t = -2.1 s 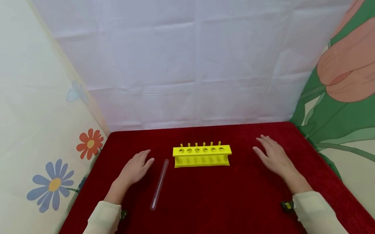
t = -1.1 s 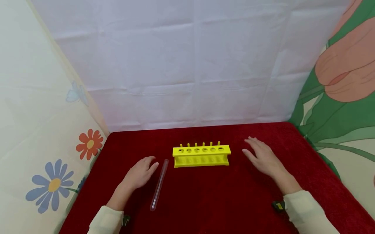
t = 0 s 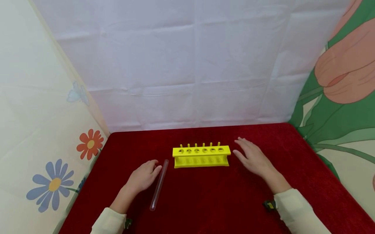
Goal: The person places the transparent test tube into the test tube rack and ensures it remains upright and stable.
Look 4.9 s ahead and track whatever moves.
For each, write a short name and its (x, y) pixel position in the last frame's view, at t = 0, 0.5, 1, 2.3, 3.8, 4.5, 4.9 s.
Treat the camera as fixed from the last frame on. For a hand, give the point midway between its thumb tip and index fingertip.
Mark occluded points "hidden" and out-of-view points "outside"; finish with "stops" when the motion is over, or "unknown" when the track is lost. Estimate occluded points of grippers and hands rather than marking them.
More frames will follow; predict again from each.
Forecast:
transparent test tube: (159, 185) (159, 185) (159, 185) (159, 185) (157, 183) (156, 179) (155, 177)
left hand: (168, 165) (169, 166) (171, 169) (172, 178) (169, 177) (167, 173) (166, 170)
right hand: (242, 146) (239, 146) (236, 145) (231, 146) stops

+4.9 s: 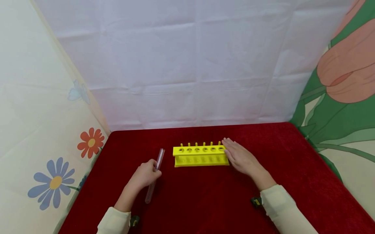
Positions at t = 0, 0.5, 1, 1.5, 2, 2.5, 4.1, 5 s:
transparent test tube: (155, 176) (157, 171) (160, 169) (163, 166) (166, 165) (170, 162) (181, 156) (186, 152)
left hand: (166, 169) (168, 165) (171, 163) (174, 160) (176, 158) (180, 156) (190, 149) (196, 146)

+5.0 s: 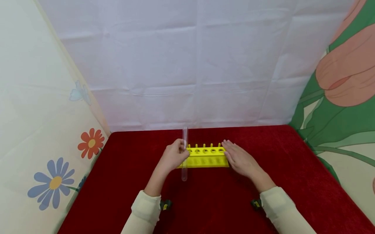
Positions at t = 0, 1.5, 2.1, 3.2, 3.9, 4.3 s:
transparent test tube: (185, 153) (195, 145) (199, 141) (209, 134) (212, 131) hidden
left hand: (195, 148) (205, 141) (210, 137) (219, 127) (222, 124) unknown

